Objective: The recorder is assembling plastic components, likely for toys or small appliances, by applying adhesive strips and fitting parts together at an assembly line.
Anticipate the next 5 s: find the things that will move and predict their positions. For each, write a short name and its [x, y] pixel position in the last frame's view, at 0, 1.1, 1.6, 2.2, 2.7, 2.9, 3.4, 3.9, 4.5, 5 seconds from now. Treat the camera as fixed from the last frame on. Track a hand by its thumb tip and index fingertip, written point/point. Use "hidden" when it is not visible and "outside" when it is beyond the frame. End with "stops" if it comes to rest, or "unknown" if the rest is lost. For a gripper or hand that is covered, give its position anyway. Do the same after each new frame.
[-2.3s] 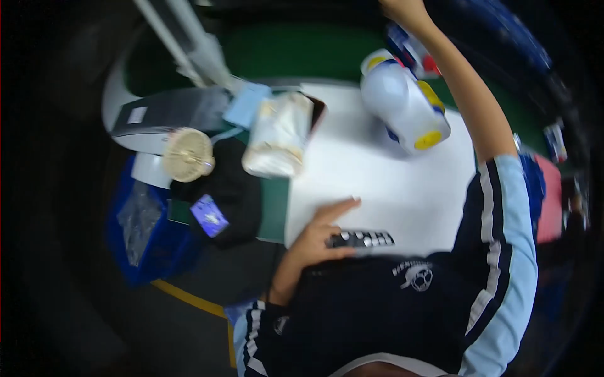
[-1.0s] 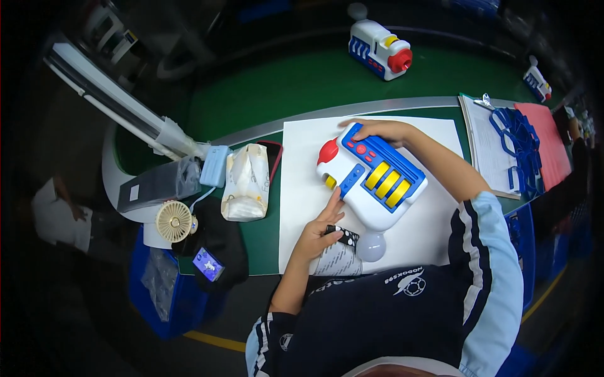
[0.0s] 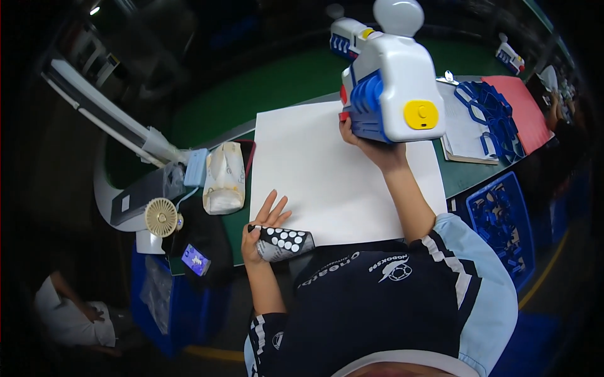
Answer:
white and blue toy projector with bulb: [392, 90] [353, 153] [303, 154] [308, 163] [310, 168] [311, 184] [302, 199] [297, 210] [284, 214] [311, 195]
strip of black adhesive foot pads: [283, 243] [356, 258] [318, 232] [318, 221] [309, 228] [300, 239] [284, 251] [283, 260] [278, 264] [283, 250]
left hand: [254, 229]/[276, 204] [315, 253]/[308, 243] [277, 212]/[290, 219] [281, 188]/[291, 170] [270, 195]/[284, 189] [263, 207]/[275, 214] [248, 230]/[263, 219] [246, 248]/[253, 220] [238, 251]/[244, 222] [237, 223]/[244, 219]
right hand: [390, 107]/[363, 100] [391, 179]/[367, 177] [340, 191]/[331, 155] [326, 179]/[331, 161] [330, 196]/[337, 162] [349, 202]/[343, 179] [348, 203]/[344, 200] [336, 200]/[330, 205] [314, 216]/[316, 205] [346, 198]/[322, 190]

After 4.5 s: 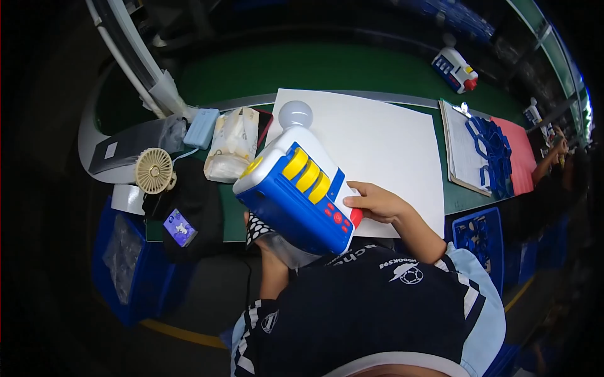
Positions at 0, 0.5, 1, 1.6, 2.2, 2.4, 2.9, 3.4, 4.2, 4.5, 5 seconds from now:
white and blue toy projector with bulb: [297, 193] [326, 176] [356, 30] [475, 73] stops
strip of black adhesive foot pads: [278, 245] [289, 231] [286, 190] [292, 197] [290, 194] [291, 187] [313, 178] [313, 178] [309, 197] [322, 154] [395, 138]
large white paper sheet: [359, 162] [359, 162] [359, 162] [345, 163] [352, 153] stops
left hand: [244, 222]/[256, 192] [248, 191]/[262, 187] [246, 139]/[260, 123] [267, 157]/[280, 149] [283, 118]/[281, 130] [283, 133]/[265, 135] [375, 191]/[373, 139] [281, 111]/[271, 91] [242, 217]/[245, 192] [293, 236]/[307, 204] [343, 224]/[346, 177]
right hand: [342, 200]/[335, 191] [383, 189]/[352, 176] [362, 45]/[388, 37] [338, 139]/[345, 108] [367, 111]/[338, 119] [407, 94]/[354, 98] [353, 146]/[311, 147] [393, 176]/[366, 223] [311, 146]/[308, 141] [368, 85]/[355, 82] [397, 57]/[390, 67]

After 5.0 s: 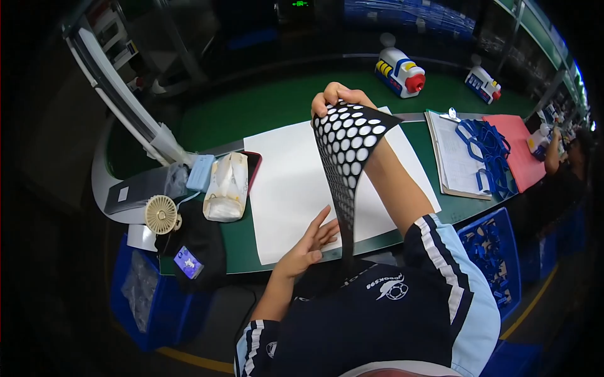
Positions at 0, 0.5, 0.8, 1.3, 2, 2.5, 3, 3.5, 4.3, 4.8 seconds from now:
strip of black adhesive foot pads: [345, 170] [304, 215] [304, 222] [303, 225] [301, 232] [301, 232] [303, 233] [302, 231] [314, 179] [304, 184]
left hand: [319, 253]/[328, 209] [324, 232]/[271, 169] [318, 220]/[291, 180] [307, 208]/[291, 178] [307, 206]/[300, 187] [301, 202]/[276, 180] [300, 206]/[285, 201] [295, 201]/[280, 194] [311, 240]/[311, 227] [288, 204]/[301, 199]
right hand: [340, 90]/[336, 102] [321, 153]/[328, 145] [324, 158]/[330, 150] [322, 173]/[320, 148] [319, 194]/[314, 183] [317, 183]/[316, 178] [316, 188]/[315, 182] [313, 179]/[308, 175] [322, 98]/[320, 96] [299, 96]/[299, 90]

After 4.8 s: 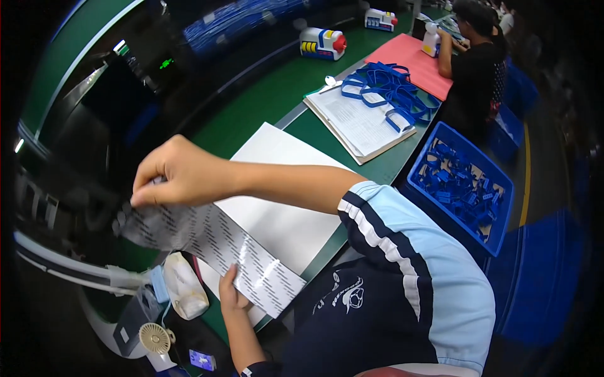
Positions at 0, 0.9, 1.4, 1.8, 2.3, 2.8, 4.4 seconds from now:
strip of black adhesive foot pads: [222, 250] [217, 251] [184, 252] [185, 246] [184, 248] [196, 252] [250, 225]
small cream portable fan: [156, 338] [156, 338] [152, 338] [155, 337] [139, 329] stops
left hand: [231, 267]/[241, 254] [231, 249]/[196, 238] [147, 336]/[136, 337] [147, 335]/[141, 338] [125, 326]/[111, 326] [126, 346]/[113, 367] outside
right hand: [144, 206]/[145, 196] [172, 214]/[171, 210] [165, 199]/[164, 196] [169, 204]/[166, 201] [166, 202]/[165, 200] [177, 212]/[177, 208] [207, 174]/[207, 176]

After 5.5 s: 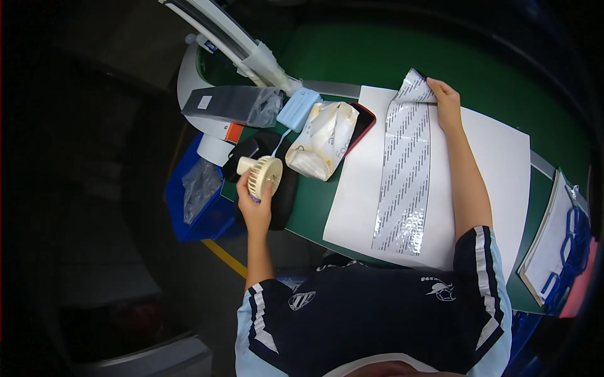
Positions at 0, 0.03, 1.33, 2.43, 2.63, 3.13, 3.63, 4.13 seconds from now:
small cream portable fan: [262, 176] [261, 174] [265, 123] [277, 131] stops
left hand: [268, 184]/[248, 171] [264, 181]/[244, 169] [253, 113]/[247, 110] [285, 150]/[265, 121] [286, 151]/[266, 122] [286, 151]/[266, 122] [285, 151]/[261, 123] [255, 136]/[256, 123]

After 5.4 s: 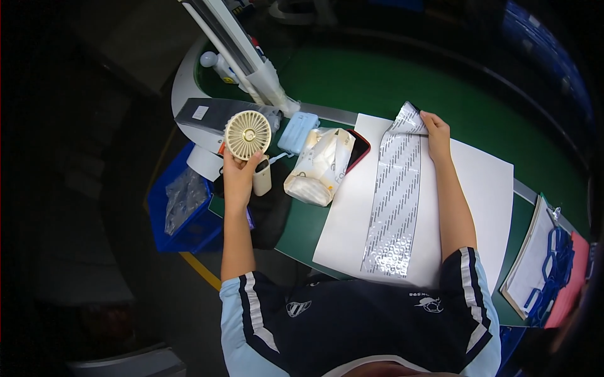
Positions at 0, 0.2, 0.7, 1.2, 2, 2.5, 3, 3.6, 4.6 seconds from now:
small cream portable fan: [250, 143] [257, 136] [260, 134] [275, 130] [257, 136] [237, 153] [236, 157] [255, 145] [272, 160]
left hand: [258, 152]/[243, 136] [263, 148]/[249, 136] [263, 145]/[251, 138] [277, 141]/[265, 130] [256, 136]/[248, 130] [234, 153]/[227, 150] [235, 157]/[227, 155] [256, 150]/[247, 147] [280, 173]/[267, 154]

